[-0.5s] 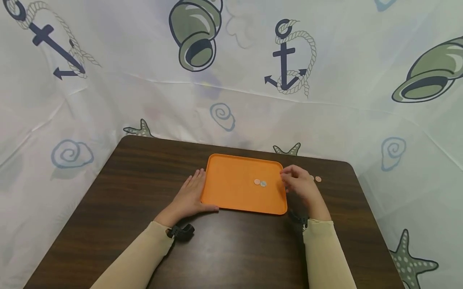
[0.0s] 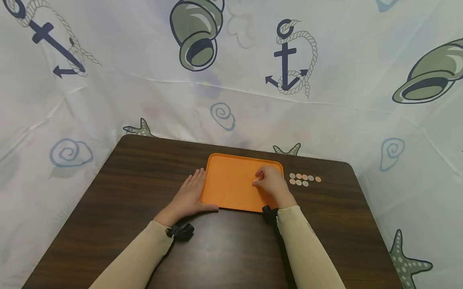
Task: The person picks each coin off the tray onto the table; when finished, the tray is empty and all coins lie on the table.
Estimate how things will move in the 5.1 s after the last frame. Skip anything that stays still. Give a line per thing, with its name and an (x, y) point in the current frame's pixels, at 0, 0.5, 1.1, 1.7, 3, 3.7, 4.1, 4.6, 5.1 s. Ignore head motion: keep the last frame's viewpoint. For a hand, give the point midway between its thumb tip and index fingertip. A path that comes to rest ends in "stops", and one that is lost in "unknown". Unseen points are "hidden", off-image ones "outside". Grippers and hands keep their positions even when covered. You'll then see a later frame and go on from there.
copper-colored coin: hidden hidden (304, 174) (311, 184) stops
right hand: (248, 180) (248, 179) (297, 175) (306, 184) (306, 184) (285, 180) (253, 184) (256, 187) (256, 187)

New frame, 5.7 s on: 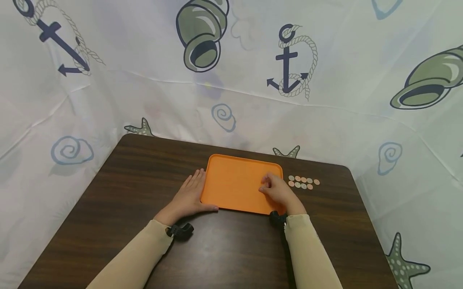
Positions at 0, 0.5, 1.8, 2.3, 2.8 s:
silver coin: hidden (264, 188) hidden hidden (318, 187)
right hand: (255, 187) (255, 187) (262, 195) (293, 183) (312, 189)

